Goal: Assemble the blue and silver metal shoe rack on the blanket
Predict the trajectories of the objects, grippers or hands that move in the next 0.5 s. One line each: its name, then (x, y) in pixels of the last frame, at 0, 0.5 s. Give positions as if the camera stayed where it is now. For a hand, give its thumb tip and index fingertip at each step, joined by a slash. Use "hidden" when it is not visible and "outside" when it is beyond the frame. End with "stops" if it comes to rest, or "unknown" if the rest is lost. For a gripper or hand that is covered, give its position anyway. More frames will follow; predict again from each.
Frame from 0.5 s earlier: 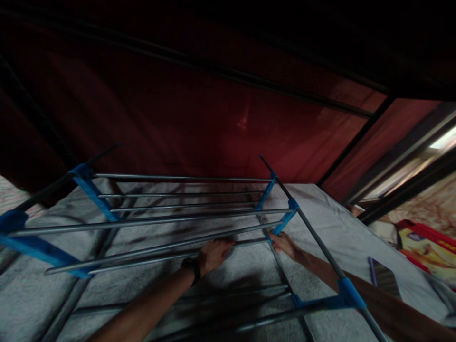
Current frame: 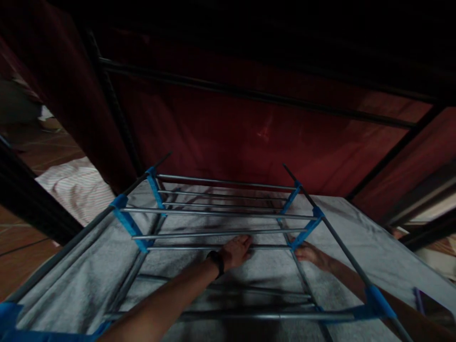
left hand: (249, 258)/(254, 244) (238, 270)/(243, 280)

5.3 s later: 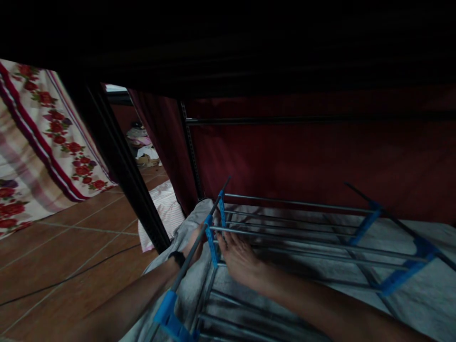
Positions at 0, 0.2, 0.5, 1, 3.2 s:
blue and silver metal shoe rack: (292, 258) (294, 255) (290, 251) (291, 252) (295, 246)
right hand: (225, 255)/(217, 244) (236, 230)/(233, 233) (252, 201)/(252, 196) (249, 204)/(249, 204) (337, 180)/(329, 175)

